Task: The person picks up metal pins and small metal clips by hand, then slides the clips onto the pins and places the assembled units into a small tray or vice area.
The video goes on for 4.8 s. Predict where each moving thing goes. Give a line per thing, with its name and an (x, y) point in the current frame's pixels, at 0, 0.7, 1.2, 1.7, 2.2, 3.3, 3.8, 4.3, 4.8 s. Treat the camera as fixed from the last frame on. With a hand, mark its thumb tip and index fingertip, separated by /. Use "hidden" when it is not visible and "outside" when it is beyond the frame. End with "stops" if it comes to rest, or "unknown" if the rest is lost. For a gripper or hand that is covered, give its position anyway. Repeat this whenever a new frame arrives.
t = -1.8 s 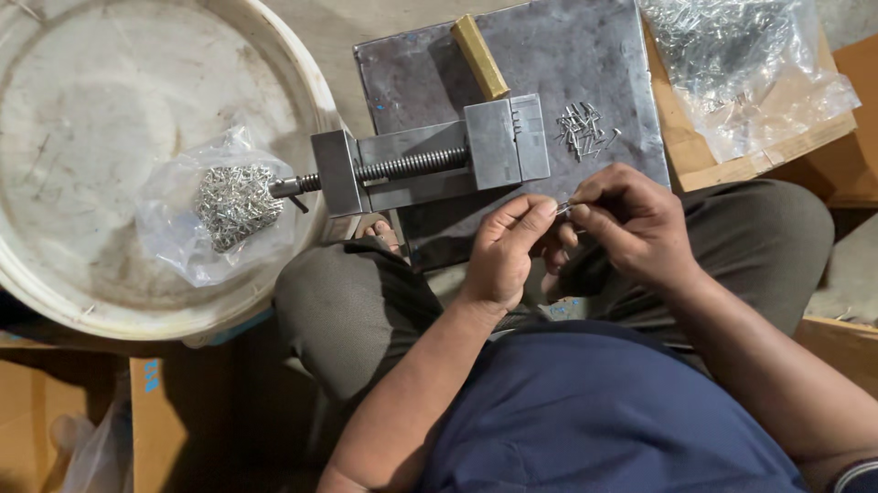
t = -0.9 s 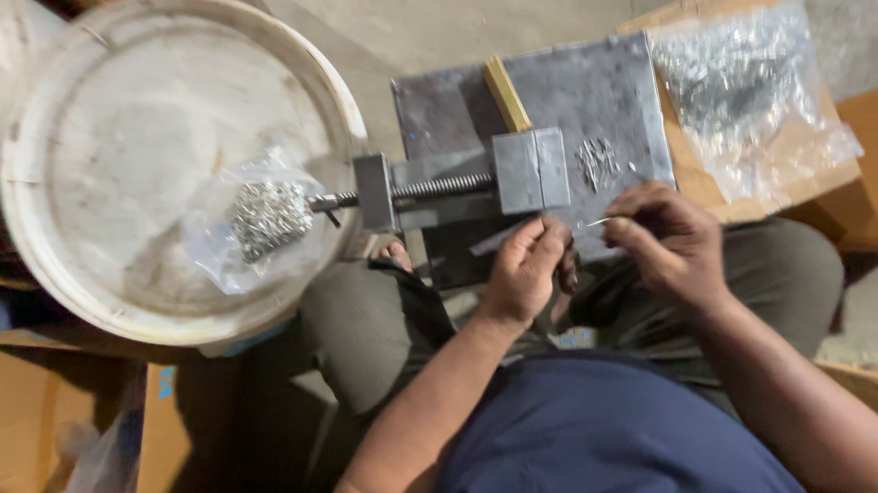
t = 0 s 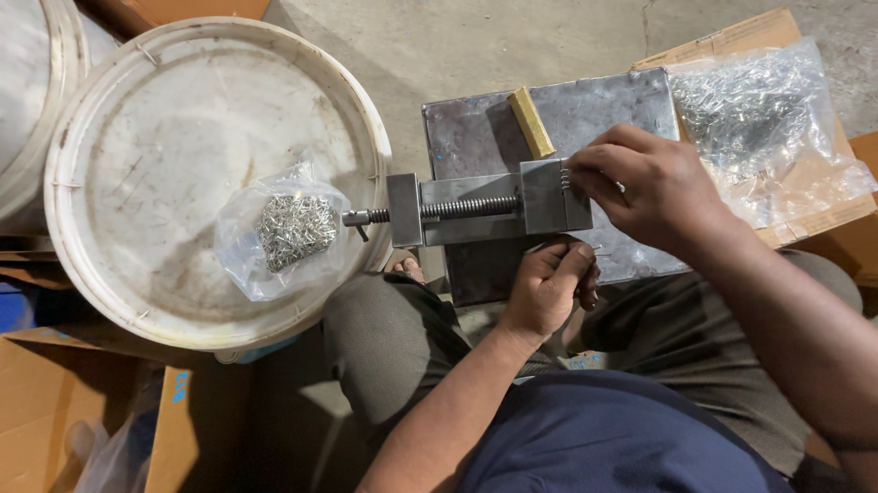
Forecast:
small metal pin with clip: (595, 248) (596, 252) (588, 174) (577, 175) hidden hidden hidden hidden hidden
small metal pin with clip: hidden hidden hidden hidden (605, 250) (582, 187) (581, 178) (582, 175) hidden
left hand: (587, 247)/(594, 272) (582, 252)/(595, 266) (591, 246)/(599, 271) (595, 249)/(604, 272) (594, 252)/(605, 272) (602, 255)/(611, 269) (606, 259)/(615, 273) (612, 264)/(619, 274) (601, 263)/(610, 268)
right hand: (578, 179)/(580, 160) (617, 262)/(623, 247) (607, 181)/(613, 167) (589, 184)/(591, 171) (632, 202)/(633, 190) (594, 195)/(600, 184) (592, 188)/(598, 177) (593, 184)/(598, 173) (666, 189)/(668, 176)

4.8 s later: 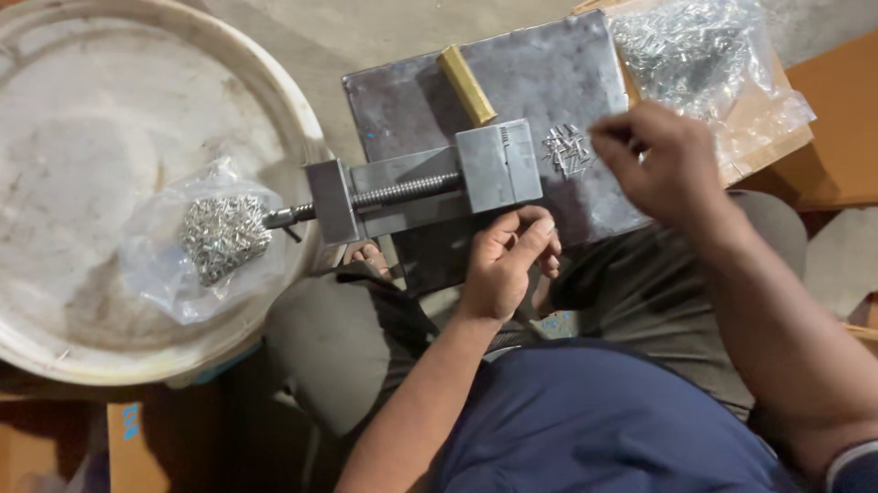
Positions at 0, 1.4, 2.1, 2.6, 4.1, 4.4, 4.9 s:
small metal pin with clip: hidden (571, 219) (552, 237) (542, 240) (540, 248) (544, 251) (525, 182)
left hand: (545, 225)/(555, 227) (569, 228)/(566, 207) (540, 240)/(548, 252) (532, 246)/(544, 255) (527, 253)/(539, 264) (532, 252)/(543, 266) (544, 248)/(549, 252)
right hand: (597, 140)/(598, 126) (588, 214)/(581, 223) (568, 235)/(567, 231) (552, 239)/(555, 234) (551, 251)/(548, 242) (557, 253)/(556, 251) (535, 189)/(540, 180)

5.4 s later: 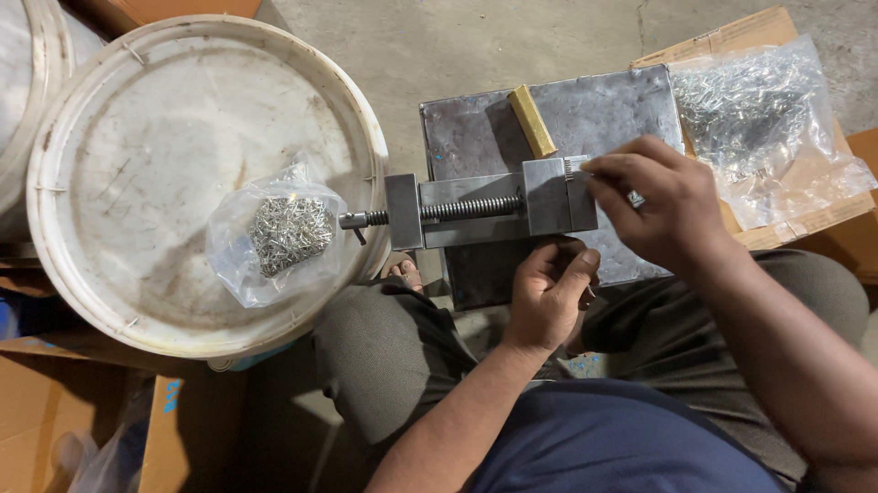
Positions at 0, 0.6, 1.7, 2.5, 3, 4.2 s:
small metal pin with clip: hidden hidden (646, 196) (626, 254) (593, 172) hidden
left hand: (592, 256)/(592, 263) (610, 265)/(605, 270) (622, 267)/(617, 267) (626, 262)/(628, 275) (637, 270)/(631, 263) (629, 267)/(624, 261)
right hand: (593, 181)/(594, 168) (671, 193)/(672, 179) (652, 197)/(661, 192) (641, 257)/(637, 251) (608, 184)/(613, 171) (663, 171)/(665, 158)

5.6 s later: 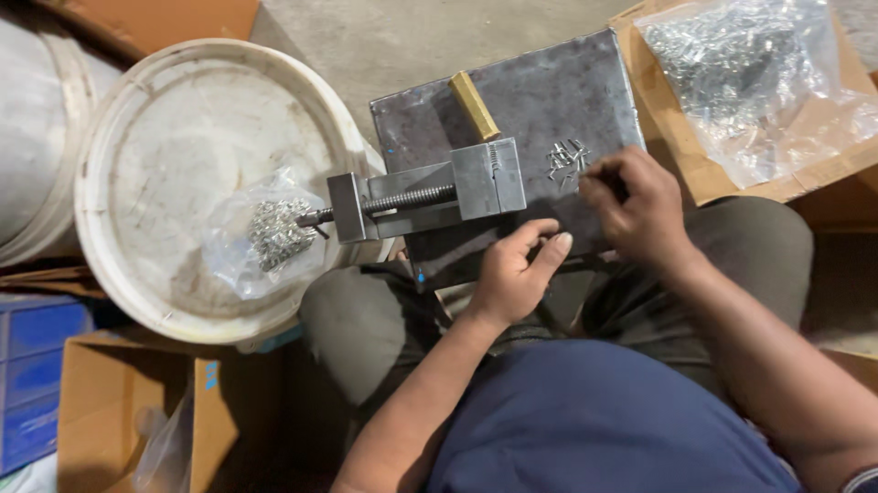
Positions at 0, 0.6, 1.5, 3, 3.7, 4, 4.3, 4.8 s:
small metal pin with clip: (580, 175) (552, 218) (551, 229) (497, 197) (468, 193) hidden hidden hidden
small metal pin with clip: hidden hidden hidden hidden hidden hidden (490, 272) (476, 206)
left hand: (564, 243)/(562, 232) (554, 246)/(542, 218) (550, 246)/(554, 243) (479, 263)/(490, 270) (473, 268)/(484, 272) (476, 271)/(486, 276) (481, 273)/(490, 278) (489, 269)/(497, 266)
right hand: (585, 183)/(596, 177) (561, 225)/(558, 226) (562, 233)/(557, 230) (508, 202)/(514, 195) (486, 203)/(484, 187) (499, 256)/(495, 243) (496, 276)/(495, 267) (489, 214)/(486, 204)

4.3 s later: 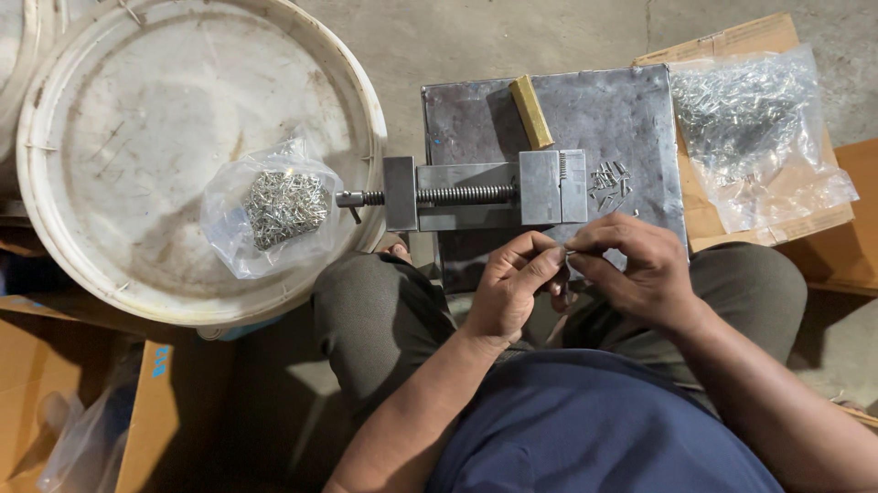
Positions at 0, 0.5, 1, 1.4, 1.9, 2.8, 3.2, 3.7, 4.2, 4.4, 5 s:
small metal pin with clip: (568, 252) (566, 176) (560, 178) hidden hidden hidden hidden hidden hidden hidden hidden
small metal pin with clip: hidden hidden hidden hidden (615, 181) (559, 261) (567, 199) (553, 194) (552, 190) (551, 190) hidden
right hand: (574, 258)/(580, 246) (578, 187)/(581, 175) (567, 192)/(569, 180) (658, 160)/(661, 150) (625, 184)/(627, 177) (566, 271)/(570, 262) (578, 207)/(584, 200) (563, 200)/(566, 192) (562, 196)/(569, 187) (560, 195)/(566, 186) (578, 198)/(581, 184)

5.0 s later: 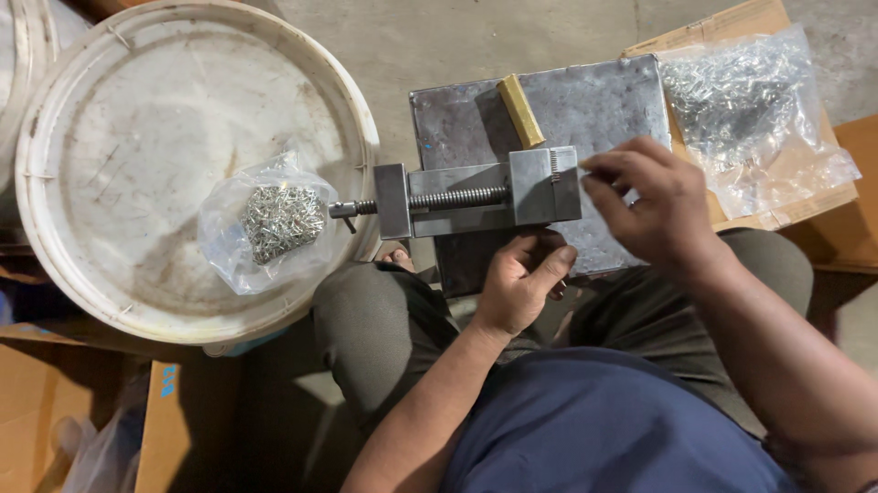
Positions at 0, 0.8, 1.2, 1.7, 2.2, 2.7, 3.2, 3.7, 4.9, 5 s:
small metal pin with clip: hidden (596, 190) (580, 218) (560, 257) (541, 193) (540, 186) (539, 185) (534, 186) hidden hidden
left hand: (567, 252)/(569, 253) (557, 266)/(555, 264) (564, 268)/(564, 251) (560, 265)/(564, 263) (555, 263)/(559, 257) (559, 264)/(561, 257) (559, 267)/(563, 258) (562, 268)/(563, 260) (552, 274)/(552, 265) (553, 276)/(552, 266)
right hand: (589, 182)/(591, 167) (601, 194)/(606, 188) (586, 236)/(597, 232) (571, 261)/(575, 251) (550, 205)/(554, 196) (548, 194)/(552, 185) (548, 191)/(553, 184) (542, 198)/(544, 186) (604, 221)/(609, 213) (603, 223)/(609, 218)

